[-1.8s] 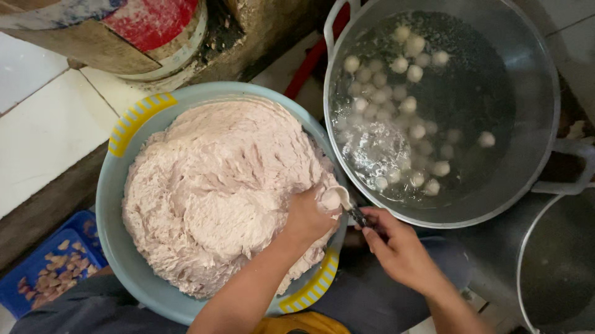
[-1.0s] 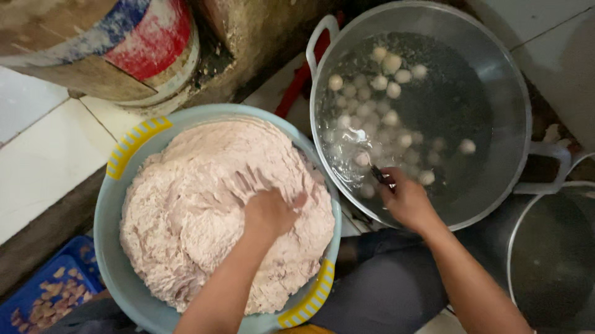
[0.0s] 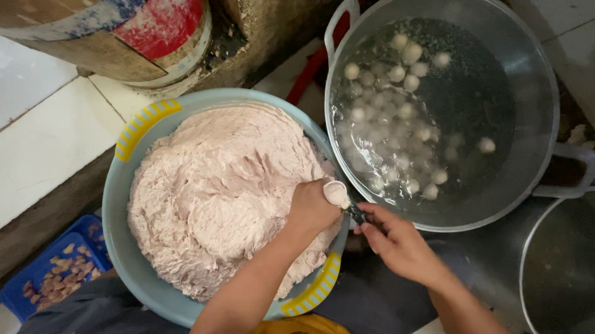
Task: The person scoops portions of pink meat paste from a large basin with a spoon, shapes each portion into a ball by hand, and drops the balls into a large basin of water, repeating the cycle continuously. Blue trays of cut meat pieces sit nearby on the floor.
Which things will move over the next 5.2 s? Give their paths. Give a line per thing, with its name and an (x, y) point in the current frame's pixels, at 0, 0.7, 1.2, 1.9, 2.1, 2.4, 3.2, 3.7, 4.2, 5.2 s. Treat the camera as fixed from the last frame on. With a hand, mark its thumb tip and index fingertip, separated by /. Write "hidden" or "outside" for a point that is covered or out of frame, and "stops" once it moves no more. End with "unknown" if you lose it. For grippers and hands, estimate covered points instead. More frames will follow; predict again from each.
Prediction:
metal spoon with black handle: (349, 206) (360, 195) (366, 190) (350, 205) (347, 211) (381, 175) (380, 183) (347, 212) (397, 177) (391, 173)
pink meat paste ball: hidden (326, 194) (356, 174) hidden hidden hidden hidden hidden hidden hidden
pink meat paste ball: hidden hidden hidden (332, 196) (334, 197) (370, 161) hidden hidden hidden hidden
left hand: (341, 198)/(333, 190) (343, 194)/(332, 186) (342, 199)/(326, 187) (341, 200)/(333, 187) (340, 204)/(326, 189) (335, 212)/(299, 188) (343, 193)/(333, 191) (340, 201)/(331, 193) (345, 201)/(328, 192) (346, 207)/(325, 195)
right hand: (366, 227)/(359, 206) (379, 217)/(374, 193) (380, 214)/(374, 190) (365, 229)/(358, 203) (364, 231)/(353, 210) (388, 199)/(384, 178) (380, 210)/(388, 187) (359, 231)/(355, 202) (400, 196)/(402, 171) (400, 195)/(403, 173)

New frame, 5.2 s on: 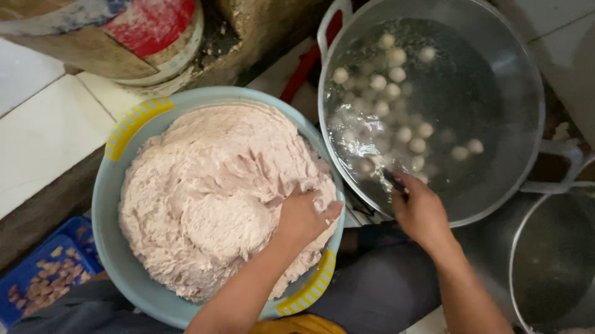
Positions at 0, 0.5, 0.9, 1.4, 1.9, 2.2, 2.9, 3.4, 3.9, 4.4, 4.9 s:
metal spoon with black handle: (384, 172) (341, 211) (381, 168) (395, 158) (407, 153) (410, 151) (403, 157) (325, 216) (362, 181) (388, 155) (334, 198)
pink meat paste ball: hidden (325, 198) (370, 153) hidden hidden hidden hidden hidden hidden hidden hidden
left hand: (340, 205)/(319, 194) (333, 205)/(324, 191) (339, 206)/(330, 195) (314, 245)/(294, 208) (332, 206)/(305, 200) (392, 245)/(376, 234) (338, 187)/(315, 188) (314, 162)/(294, 165) (334, 200)/(307, 176) (334, 190)/(341, 172) (325, 197)/(317, 181)
right hand: (393, 194)/(396, 171) (355, 231)/(353, 208) (386, 190)/(385, 168) (400, 175)/(405, 156) (410, 171)/(415, 152) (412, 173)/(418, 152) (404, 182)/(416, 161) (354, 229)/(349, 213) (404, 149)/(410, 136) (392, 166)/(400, 148) (352, 219)/(349, 197)

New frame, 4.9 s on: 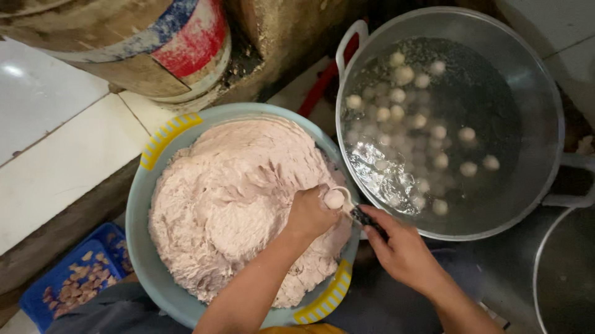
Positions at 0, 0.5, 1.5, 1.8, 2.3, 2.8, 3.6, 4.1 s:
metal spoon with black handle: (351, 210) (395, 184) (393, 186) (370, 207) (374, 203) (377, 207) hidden hidden
pink meat paste ball: (334, 199) (379, 176) hidden hidden hidden hidden hidden hidden
pink meat paste ball: hidden hidden hidden (333, 207) (364, 187) hidden hidden hidden
left hand: (341, 209)/(333, 193) (349, 210)/(327, 196) (354, 216)/(336, 202) (350, 208)/(338, 201) (353, 214)/(334, 208) (350, 216)/(338, 208) (273, 194)/(236, 191) (342, 203)/(316, 183)
right hand: (369, 230)/(365, 209) (405, 202)/(406, 180) (402, 206)/(403, 185) (384, 230)/(383, 210) (387, 227)/(383, 205) (393, 228)/(392, 209) unknown

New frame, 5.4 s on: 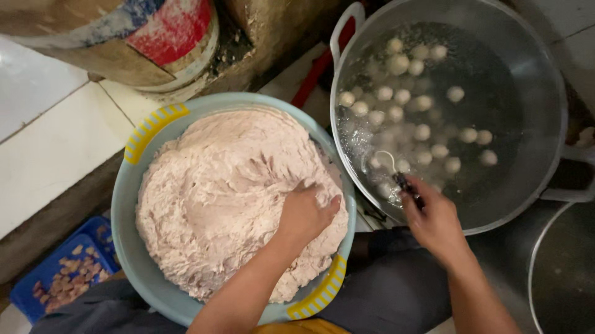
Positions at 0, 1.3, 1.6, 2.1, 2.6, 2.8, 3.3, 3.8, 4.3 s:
metal spoon with black handle: (395, 174) (350, 213) (346, 215) (379, 158) (370, 188) (348, 200) (383, 175) (349, 208) (388, 178)
pink meat paste ball: hidden hidden hidden hidden (324, 192) (330, 191) (366, 167) hidden hidden
pink meat paste ball: hidden hidden hidden hidden hidden hidden hidden (333, 197) (371, 169)
left hand: (339, 199)/(322, 189) (338, 209)/(329, 196) (331, 210)/(313, 185) (336, 207)/(304, 177) (339, 190)/(328, 183) (338, 194)/(330, 186) (343, 202)/(322, 192) (339, 202)/(332, 194) (350, 213)/(328, 201)
right hand: (398, 200)/(400, 179) (364, 237)/(363, 214) (364, 231)/(355, 214) (392, 181)/(394, 161) (385, 208)/(385, 191) (367, 223)/(365, 202) (397, 196)/(399, 175) (364, 231)/(359, 210) (399, 198)/(401, 177)

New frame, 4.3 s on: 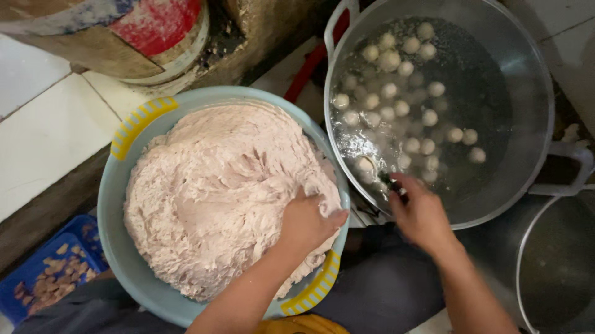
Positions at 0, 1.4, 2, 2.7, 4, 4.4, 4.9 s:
metal spoon with black handle: (381, 174) (387, 156) (342, 202) (369, 184) (343, 204) (357, 180) (383, 150)
pink meat paste ball: hidden hidden hidden hidden (330, 194) (347, 165) hidden
left hand: (343, 210)/(322, 198) (337, 198)/(310, 183) (332, 193)/(324, 186) (337, 191)/(323, 184) (334, 196)/(325, 191) (314, 165)/(292, 148) (327, 166)/(318, 171)
right hand: (392, 195)/(394, 173) (396, 177)/(400, 158) (358, 223)/(354, 202) (381, 205)/(382, 184) (359, 226)/(354, 205) (372, 199)/(366, 179) (390, 172)/(394, 150)

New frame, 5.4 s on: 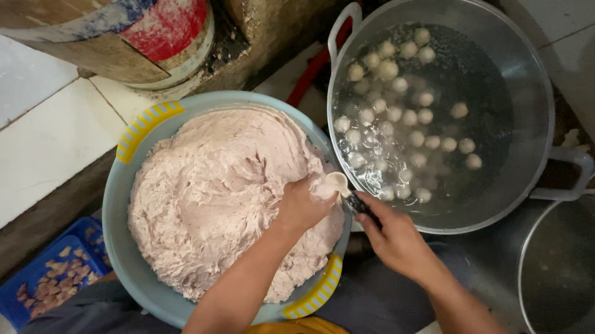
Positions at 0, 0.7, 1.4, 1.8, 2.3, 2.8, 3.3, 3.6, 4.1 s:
metal spoon with black handle: (348, 194) (391, 169) (362, 193) (382, 185) (349, 209) (389, 183) (347, 214) (390, 167) (396, 148)
pink meat paste ball: (324, 189) (370, 161) hidden hidden hidden hidden hidden hidden hidden
pink meat paste ball: hidden (321, 190) (352, 178) hidden hidden hidden hidden hidden hidden
pink meat paste ball: hidden hidden hidden hidden hidden (328, 201) (334, 199) (381, 151) hidden
left hand: (334, 190)/(327, 181) (339, 191)/(325, 184) (336, 201)/(317, 189) (341, 193)/(322, 181) (338, 205)/(327, 198) (343, 201)/(329, 194) (334, 212)/(321, 194) (324, 263)/(294, 231) (338, 194)/(308, 175)
right hand: (361, 218)/(360, 193) (396, 192)/(400, 169) (374, 217)/(373, 193) (387, 208)/(387, 183) (368, 229)/(359, 206) (395, 205)/(395, 186) (367, 235)/(357, 217) (395, 191)/(396, 171) (404, 180)/(409, 161)

